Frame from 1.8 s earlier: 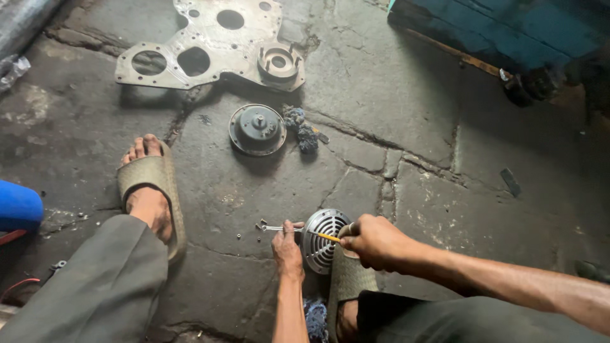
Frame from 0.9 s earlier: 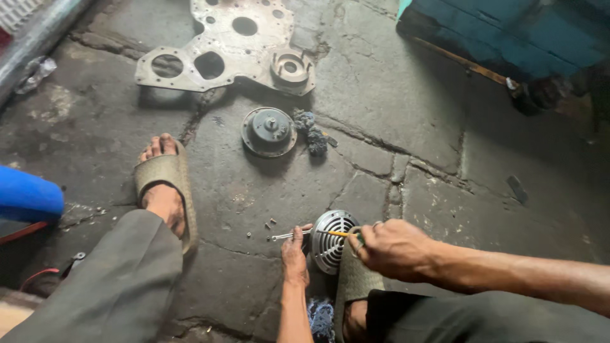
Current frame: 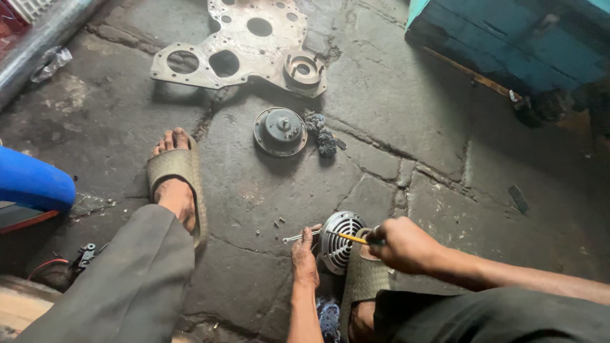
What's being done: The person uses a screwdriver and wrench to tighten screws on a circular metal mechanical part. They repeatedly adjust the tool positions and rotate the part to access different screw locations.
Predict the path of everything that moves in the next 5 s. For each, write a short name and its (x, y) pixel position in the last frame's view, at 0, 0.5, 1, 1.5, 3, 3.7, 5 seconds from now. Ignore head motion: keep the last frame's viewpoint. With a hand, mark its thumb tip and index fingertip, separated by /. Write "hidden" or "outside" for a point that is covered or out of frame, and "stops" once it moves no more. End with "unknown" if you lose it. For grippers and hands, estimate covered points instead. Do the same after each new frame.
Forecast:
small silver wrench: (301, 236) (299, 238) (300, 237) (300, 236) (299, 226) (299, 228) (304, 221)
left hand: (304, 229)/(319, 227) (304, 229)/(319, 227) (303, 230)/(318, 228) (304, 227)/(319, 227) (308, 221)/(319, 223) (309, 223)/(319, 227) (316, 222)/(321, 229)
right hand: (376, 253)/(378, 247) (381, 245)/(378, 237) (372, 240)/(370, 235) (379, 256)/(369, 236) (379, 248)/(372, 244) (381, 266)/(362, 243) (377, 256)/(373, 241)

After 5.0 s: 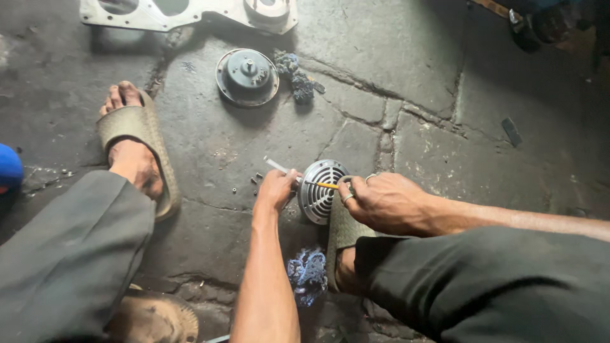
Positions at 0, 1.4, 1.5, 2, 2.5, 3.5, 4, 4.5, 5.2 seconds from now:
small silver wrench: (283, 170) (265, 174) (267, 172) (277, 169) (276, 182) (273, 212) hidden hidden hidden
left hand: (295, 169)/(302, 177) (273, 177)/(278, 165) (272, 172)/(281, 165) (278, 176)/(280, 167) (296, 187)/(301, 176) (280, 179)/(294, 182) (292, 194)/(297, 177) (295, 193)/(297, 182) (312, 187)/(296, 183)
right hand: (355, 200)/(351, 184) (364, 197)/(348, 180) (360, 197)/(346, 178) (350, 192)/(348, 193) (352, 198)/(349, 190) (353, 201)/(349, 192) (354, 202)/(352, 191) (346, 195)/(340, 182) (346, 194)/(335, 185)

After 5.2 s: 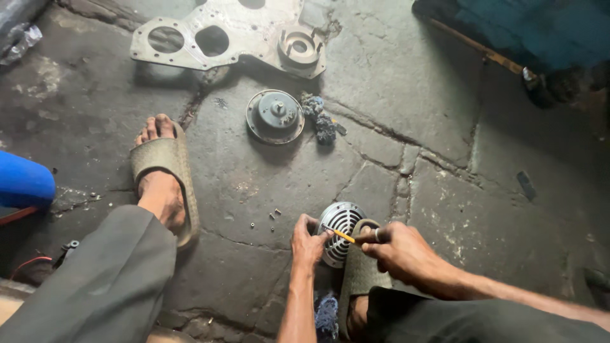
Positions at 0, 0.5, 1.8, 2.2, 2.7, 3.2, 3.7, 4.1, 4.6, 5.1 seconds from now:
yellow and green screwdriver: (356, 241) (358, 239) (373, 235) (381, 217) (407, 221) (400, 229) (395, 249) (382, 246) (371, 242) (366, 244)
left hand: (332, 232)/(317, 226) (334, 234)/(321, 228) (333, 238)/(323, 227) (301, 211)/(313, 211) (297, 160)/(301, 157) (374, 236)/(374, 224) (382, 253)/(380, 241) (351, 224)/(350, 213) (312, 237)/(310, 222) (315, 231)/(317, 219)
right hand: (368, 244)/(358, 234) (388, 255)/(363, 232) (390, 252)/(368, 234) (394, 234)/(392, 225) (401, 232)/(394, 214) (423, 250)/(406, 223) (406, 259)/(396, 242) (392, 259)/(394, 258) (392, 262)/(377, 236) (393, 269)/(371, 241)

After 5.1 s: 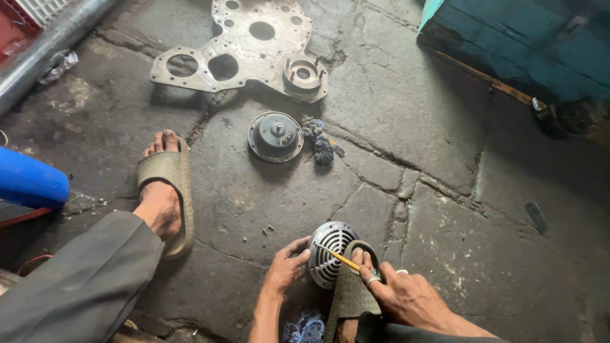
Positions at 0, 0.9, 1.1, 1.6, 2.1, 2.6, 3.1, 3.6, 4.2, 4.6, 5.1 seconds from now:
yellow and green screwdriver: (357, 268) (346, 251) (344, 255) (347, 265) (346, 255) (343, 256) (341, 256) (347, 259) (341, 258) (339, 258) (346, 260)
right hand: (383, 295)/(362, 265) (360, 261)/(358, 264) (360, 265)/(356, 262) (356, 287)/(349, 263) (359, 269)/(361, 270) (350, 262)/(342, 257) (348, 258)/(341, 251) (370, 279)/(353, 254) (351, 275)/(351, 258) (350, 273)/(348, 266) (348, 269)/(355, 265)

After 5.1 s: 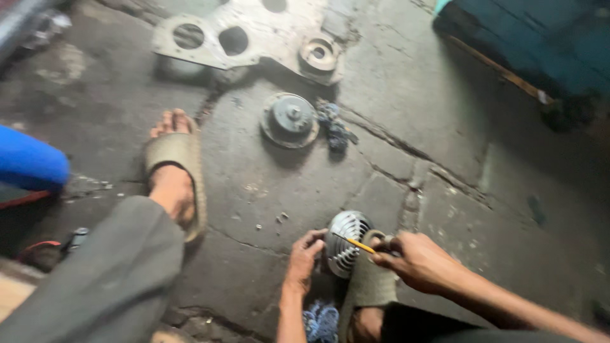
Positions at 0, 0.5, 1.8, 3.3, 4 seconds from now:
yellow and green screwdriver: (370, 250) (411, 227) (379, 188) (383, 182) (383, 182)
small screw: (284, 215) (284, 215) (284, 215) hidden (346, 209)
left hand: (321, 245)/(327, 234) (308, 266)/(313, 246) (272, 237)/(270, 220) (281, 230)/(279, 225) (325, 205)/(325, 205)
right hand: (373, 259)/(378, 254) (418, 238)/(412, 234) (384, 206)/(387, 194) (307, 205)/(310, 198) (350, 212)/(354, 208)

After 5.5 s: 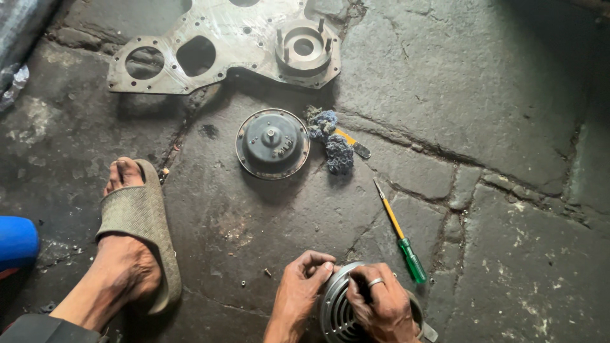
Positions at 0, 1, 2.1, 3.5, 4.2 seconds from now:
yellow and green screwdriver: (399, 232) (399, 232) (399, 232) (447, 295) (426, 311)
left hand: (329, 264)/(333, 261) (340, 264)/(347, 262) (340, 266)/(345, 268) (353, 276)/(338, 269) (360, 277)/(344, 268)
right hand: (353, 280)/(356, 270) (353, 300)/(351, 276) (357, 305)/(353, 277) (507, 311)/(487, 293) outside/(465, 304)

